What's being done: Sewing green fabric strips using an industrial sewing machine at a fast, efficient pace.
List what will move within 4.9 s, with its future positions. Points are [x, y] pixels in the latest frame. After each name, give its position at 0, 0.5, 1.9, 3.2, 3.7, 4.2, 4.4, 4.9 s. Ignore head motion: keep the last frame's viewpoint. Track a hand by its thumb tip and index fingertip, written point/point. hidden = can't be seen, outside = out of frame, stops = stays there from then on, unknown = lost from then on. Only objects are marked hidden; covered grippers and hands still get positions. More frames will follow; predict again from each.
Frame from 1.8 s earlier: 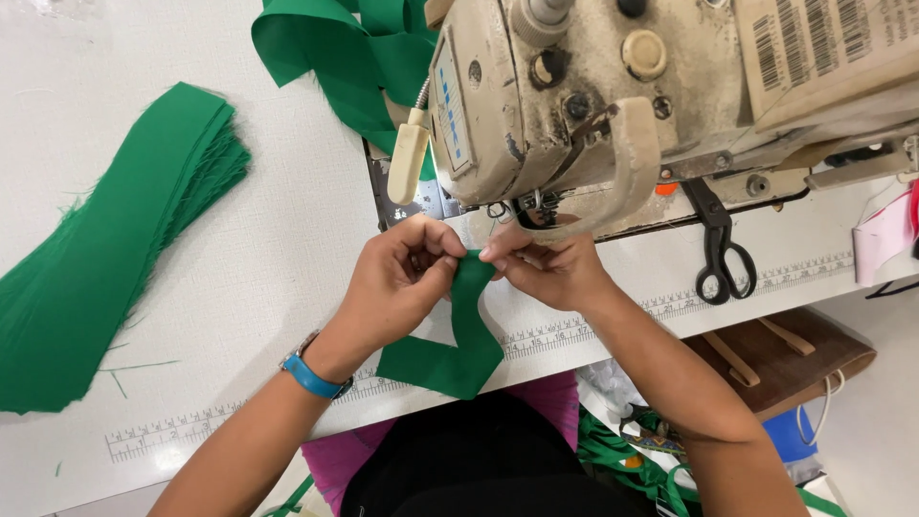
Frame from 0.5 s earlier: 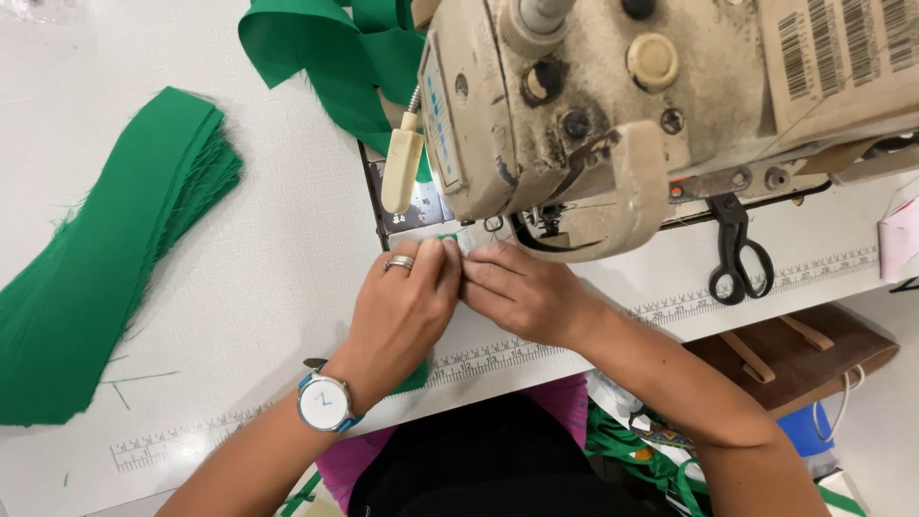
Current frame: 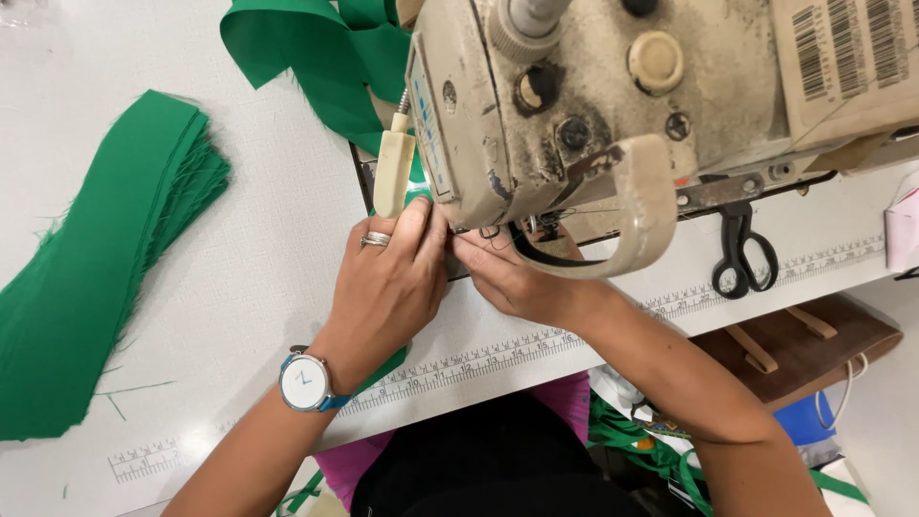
green fabric strip: [388, 365] [369, 367] [271, 303] hidden hidden hidden hidden hidden
green fabric strip: hidden hidden hidden [421, 354] [439, 370] stops
left hand: [439, 247]/[443, 207] [432, 254]/[439, 217] [387, 206]/[383, 220] [431, 299]/[432, 294] [454, 268]/[453, 263] [451, 265]/[453, 254] [447, 263]/[453, 246] [442, 253]/[456, 243]
right hand: [473, 256]/[441, 238] [472, 253]/[437, 233] [487, 251]/[460, 224] [490, 307]/[461, 259] [479, 269]/[470, 249] [479, 272]/[468, 258] [480, 264]/[472, 243] [471, 257]/[470, 244]

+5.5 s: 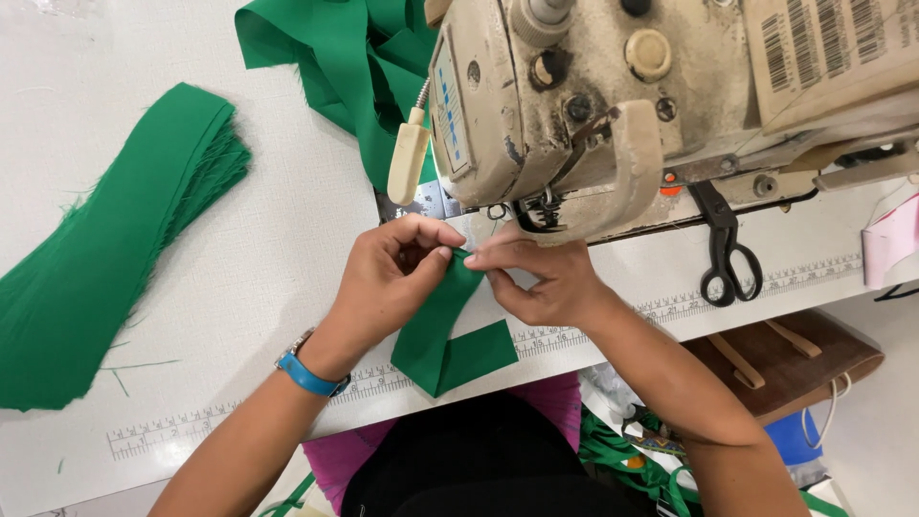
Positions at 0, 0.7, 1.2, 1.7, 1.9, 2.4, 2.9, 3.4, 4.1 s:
green fabric strip: [431, 356] [457, 354] [417, 352] [409, 346] [404, 342] [395, 328] [384, 317] outside hidden
tangled heap of green strips: [356, 65] [356, 65] [356, 65] [356, 65] [356, 65] [356, 65] [356, 65] outside outside
left hand: [447, 250]/[461, 240] [446, 244]/[451, 241] [445, 232]/[456, 202] [439, 239]/[448, 204] [441, 247]/[451, 220] [431, 226]/[440, 209] [401, 202]/[404, 196] [380, 49]/outside [202, 147]/[184, 144]
right hand: [484, 265]/[469, 267] [456, 283]/[457, 284] [473, 263]/[457, 244] [473, 252]/[445, 224] [472, 253]/[447, 226] [477, 249]/[442, 221] [488, 251]/[466, 219] [496, 240]/[482, 206] [486, 258]/[469, 234]

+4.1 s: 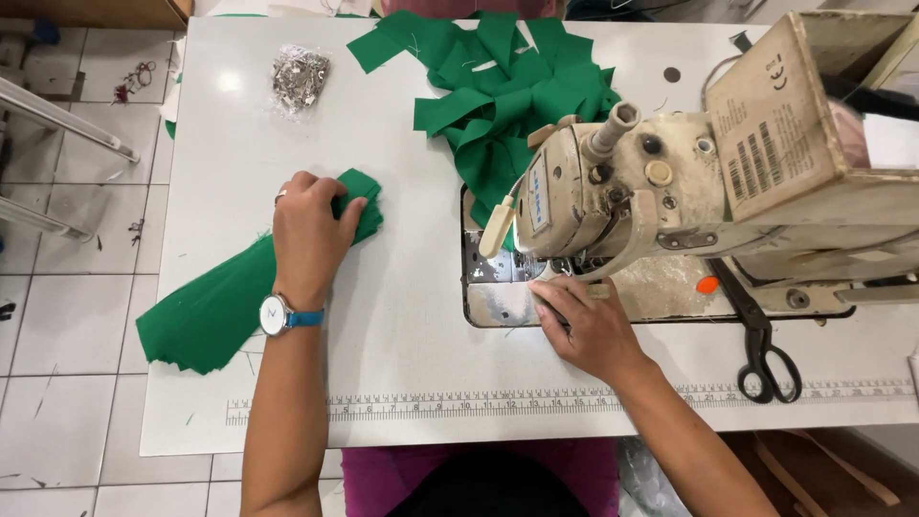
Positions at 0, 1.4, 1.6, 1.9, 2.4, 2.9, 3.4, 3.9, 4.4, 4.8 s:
green fabric strip: [349, 194] [506, 386] [505, 385] [504, 386] [507, 384] [507, 384] [508, 384] [512, 381] [509, 379] [515, 374]
left hand: [352, 202]/[341, 199] [528, 304]/[527, 297] [526, 307]/[527, 302] [524, 305]/[526, 299] [517, 305]/[519, 300] [521, 301]/[524, 291] [518, 303]/[528, 294] [515, 314]/[528, 311] [507, 292]/[504, 268] [512, 302]/[523, 286]
right hand: [539, 309]/[528, 288] [542, 315]/[539, 302] [544, 307]/[537, 304] [542, 307]/[534, 300] [545, 312]/[537, 298] [542, 312]/[535, 296] [544, 313]/[542, 301] [548, 311]/[539, 312] [539, 312]/[526, 316] [519, 322]/[512, 327]

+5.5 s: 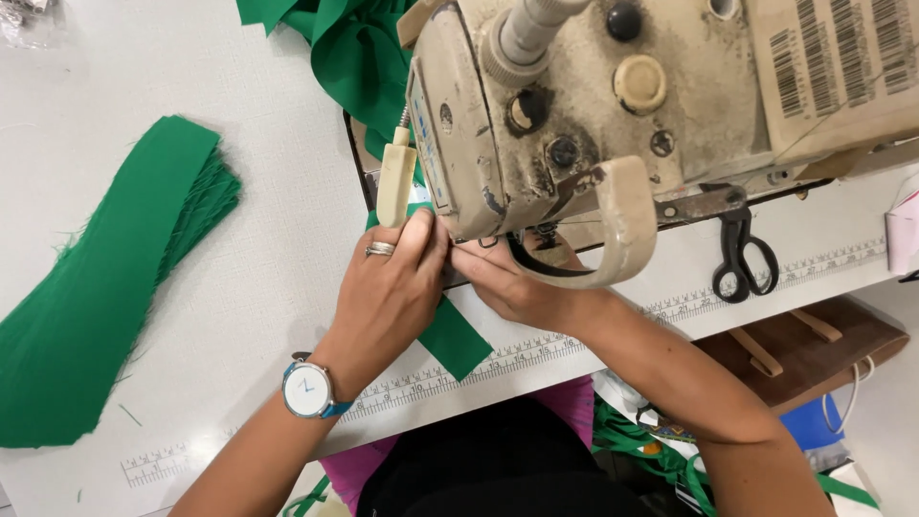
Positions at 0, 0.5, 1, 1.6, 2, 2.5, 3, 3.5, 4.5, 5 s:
green fabric strip: [448, 336] [444, 332] [434, 318] [432, 289] [421, 271] [367, 206] [297, 121] stops
green fabric strip: hidden hidden hidden hidden hidden hidden [196, 160] [369, 363] [460, 341] [461, 329]
left hand: [436, 249]/[443, 218] [433, 257]/[443, 215] [420, 253]/[441, 225] [412, 213]/[419, 185] [385, 146]/[365, 111] [339, 136]/[348, 115] [180, 152]/[181, 157] [378, 302]/[383, 296] [455, 267]/[456, 260] [448, 255]/[457, 244]
right hand: [473, 265]/[442, 251] [473, 260]/[438, 241] [482, 260]/[450, 241] [478, 263]/[454, 238] [495, 248]/[479, 212] [491, 251]/[472, 229] [487, 252]/[468, 232] [487, 276]/[466, 252] [480, 266]/[471, 247] [478, 251]/[474, 235]

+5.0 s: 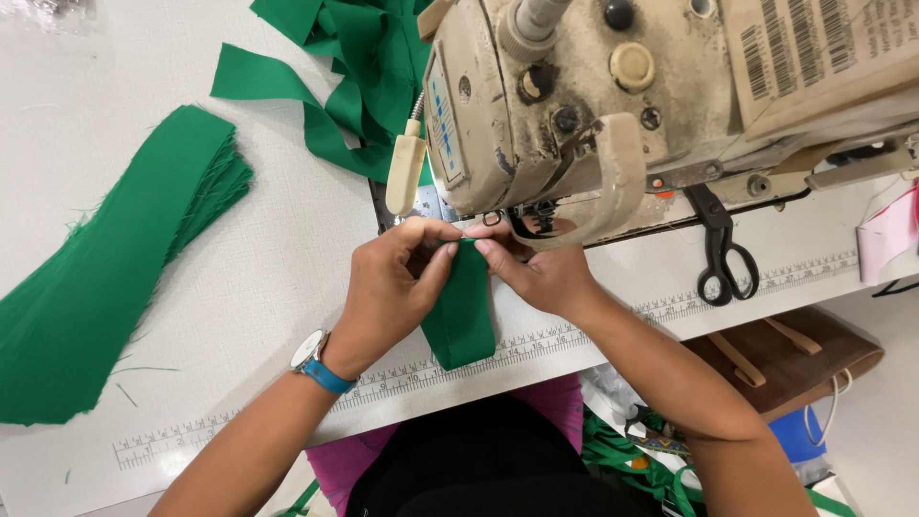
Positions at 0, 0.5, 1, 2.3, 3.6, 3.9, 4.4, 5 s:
green fabric strip: [459, 316] [461, 319] [455, 313] [418, 264] [337, 226] [336, 220] [332, 199] [382, 290]
left hand: [450, 243]/[459, 232] [456, 252]/[464, 247] [440, 246]/[442, 220] [381, 247]/[405, 225] [423, 250]/[443, 216] [427, 253]/[446, 222] [418, 228]/[432, 203] [357, 174]/[357, 142]
right hand: [478, 242]/[474, 228] [487, 251]/[477, 245] [482, 262]/[464, 258] [460, 274]/[453, 270] [483, 247]/[447, 232] [477, 247]/[446, 228] [482, 252]/[447, 222] [500, 244]/[485, 205]

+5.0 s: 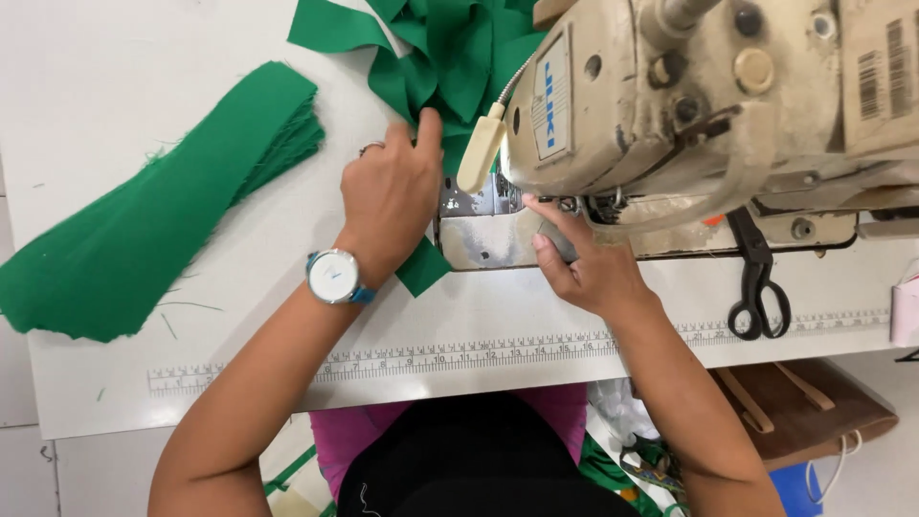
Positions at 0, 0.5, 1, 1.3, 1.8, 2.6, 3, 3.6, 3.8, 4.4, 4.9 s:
green fabric strip: hidden hidden [166, 203] [363, 298] [463, 319] [468, 327] [472, 326] [479, 322] [493, 317] [480, 329] [471, 327]
left hand: [418, 151]/[425, 118] [344, 76]/[336, 74] [304, 131]/[299, 132] [499, 262]/[507, 261] [498, 253]/[498, 245] [494, 246]/[504, 236] [495, 246]/[510, 236] [493, 256]/[507, 246] [505, 272]/[516, 243] [496, 257]/[511, 248] [493, 254]/[507, 246]
right hand: [542, 240]/[533, 200] [542, 240]/[531, 203] [529, 242]/[516, 218] [503, 277]/[511, 250] [527, 255]/[525, 241] [527, 253]/[525, 242] [523, 254]/[521, 240] [523, 264]/[518, 265] [531, 263]/[526, 261] [528, 269]/[525, 270] [519, 271]/[513, 276]

